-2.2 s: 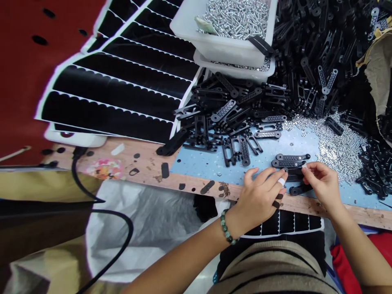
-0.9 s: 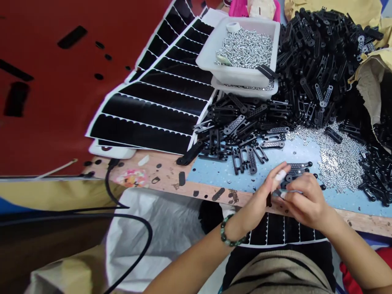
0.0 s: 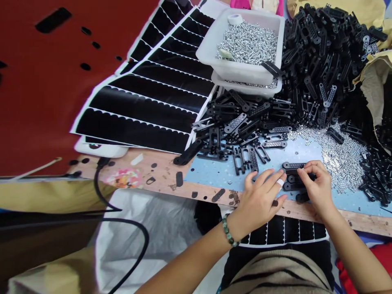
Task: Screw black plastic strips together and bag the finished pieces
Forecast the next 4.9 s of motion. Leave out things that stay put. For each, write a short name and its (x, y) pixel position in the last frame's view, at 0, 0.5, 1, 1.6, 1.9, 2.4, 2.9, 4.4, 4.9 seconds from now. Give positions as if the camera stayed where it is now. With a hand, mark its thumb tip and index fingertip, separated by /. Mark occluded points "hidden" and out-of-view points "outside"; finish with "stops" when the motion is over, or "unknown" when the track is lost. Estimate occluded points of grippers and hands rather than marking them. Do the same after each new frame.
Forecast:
black plastic strip assembly: (295, 166) (295, 166) (297, 165) (301, 154) (301, 154) (302, 158) (295, 164) (301, 160) (306, 158)
left hand: (283, 194)/(288, 179) (283, 193)/(290, 176) (284, 194)/(290, 177) (294, 212)/(301, 192) (296, 199)/(292, 157) (282, 161)/(288, 158) (284, 167)/(287, 166) (286, 173)/(296, 168) (293, 168)/(298, 161)
right hand: (300, 169)/(302, 177) (300, 170)/(303, 176) (299, 170)/(309, 177) (297, 199)/(294, 193) (321, 193)/(320, 198) (321, 159)/(318, 159) (300, 160)/(298, 164) (309, 156)/(308, 153) (310, 155)/(314, 147)

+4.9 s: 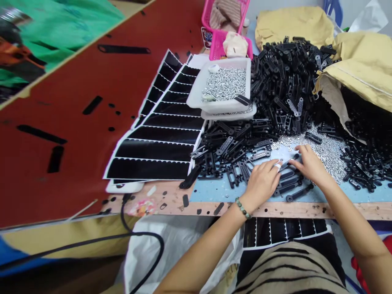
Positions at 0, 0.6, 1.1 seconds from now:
black plastic strip assembly: (289, 163) (289, 165) (279, 161)
black plastic strip assembly: (287, 169) (291, 174) (291, 163)
left hand: (279, 173)/(283, 166) (289, 177)/(292, 181) (283, 169)/(282, 173)
right hand: (293, 159)/(296, 152) (300, 171)/(292, 171) (304, 162)/(297, 157)

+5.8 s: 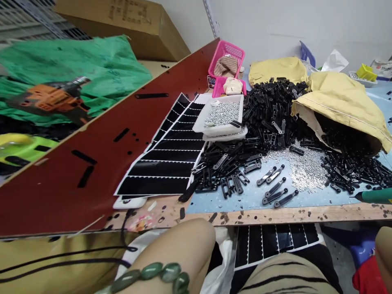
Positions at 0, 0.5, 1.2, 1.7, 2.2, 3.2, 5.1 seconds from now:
black plastic strip assembly: (286, 198) (286, 198) (291, 203) (283, 200) (281, 189) hidden hidden
black plastic slotted strip: hidden hidden hidden hidden hidden (250, 177) (282, 169)

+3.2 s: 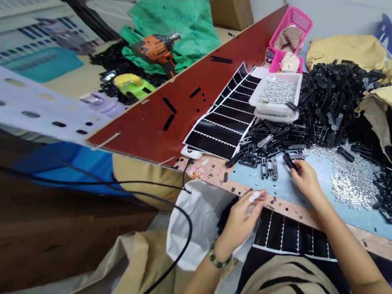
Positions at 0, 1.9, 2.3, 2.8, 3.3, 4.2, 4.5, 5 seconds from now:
black plastic slotted strip: (290, 163) (327, 167) (326, 186) (310, 159) (308, 162) (313, 164) (312, 183) (314, 181)
black plastic slotted strip: hidden hidden (348, 151) (348, 151) (348, 151) (348, 151) (346, 150) (333, 158)
left hand: (260, 202)/(265, 192) (340, 173)/(329, 166) (334, 191)/(329, 189) (313, 161)/(311, 166) (311, 165)/(312, 162) (311, 168)/(311, 168) (309, 185)/(313, 180) (327, 165)/(327, 163)
right hand: (293, 169)/(291, 163) (370, 157)/(365, 152) (337, 189)/(334, 184) (325, 161)/(321, 155) (326, 176)/(325, 176) (320, 171)/(316, 168) (345, 159)/(346, 151) (382, 166)/(375, 164)

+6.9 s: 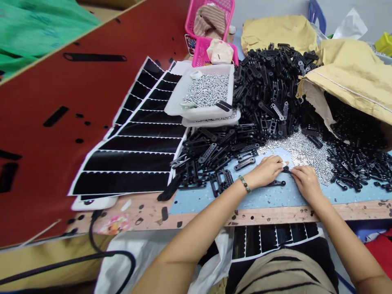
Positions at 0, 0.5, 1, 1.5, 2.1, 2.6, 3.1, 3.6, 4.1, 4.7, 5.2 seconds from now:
black plastic slotted strip: (284, 169) (282, 169) (279, 170) (278, 184) stops
black plastic slotted strip: (315, 140) (315, 140) (315, 140) (303, 153) (306, 159) (286, 160) (283, 165) (281, 161) (286, 165) (284, 172) (278, 173)
left hand: (284, 170)/(290, 169) (280, 165)/(284, 167) (277, 170)/(282, 171) (293, 159)/(299, 145) (311, 161)/(302, 158) (286, 164)/(286, 165) (287, 167)/(279, 171) (280, 165)/(285, 161) (287, 167)/(291, 166) (281, 170)/(282, 171) unknown
right hand: (294, 175)/(289, 173) (289, 172)/(285, 171) (286, 176)/(282, 176) (307, 157)/(303, 151) (320, 151)/(323, 145) (295, 162)/(295, 161) (296, 164)/(293, 161) (291, 166)/(291, 159) (296, 168)/(292, 166) (295, 170)/(294, 165) (315, 136)/(315, 130)

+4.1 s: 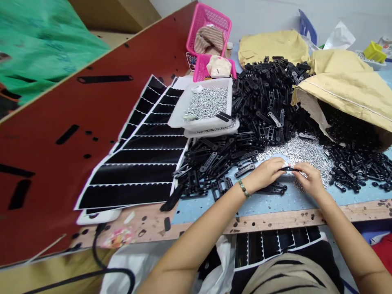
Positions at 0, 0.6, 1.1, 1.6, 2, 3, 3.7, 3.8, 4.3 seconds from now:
black plastic slotted strip: (285, 169) (283, 176) (277, 177) stops
black plastic slotted strip: (307, 136) (307, 136) (306, 136) (305, 137) (293, 156) (277, 159) (277, 161) (279, 163) (278, 169)
left hand: (286, 171)/(290, 170) (280, 175)/(281, 176) unknown
right hand: (294, 171)/(291, 170) (294, 173)/(293, 169) (312, 140)/(311, 134) (310, 142)/(307, 137) (327, 143)/(327, 136) (284, 158)/(283, 157) (285, 165)/(284, 158) (286, 166)/(283, 162) (285, 170)/(280, 169)

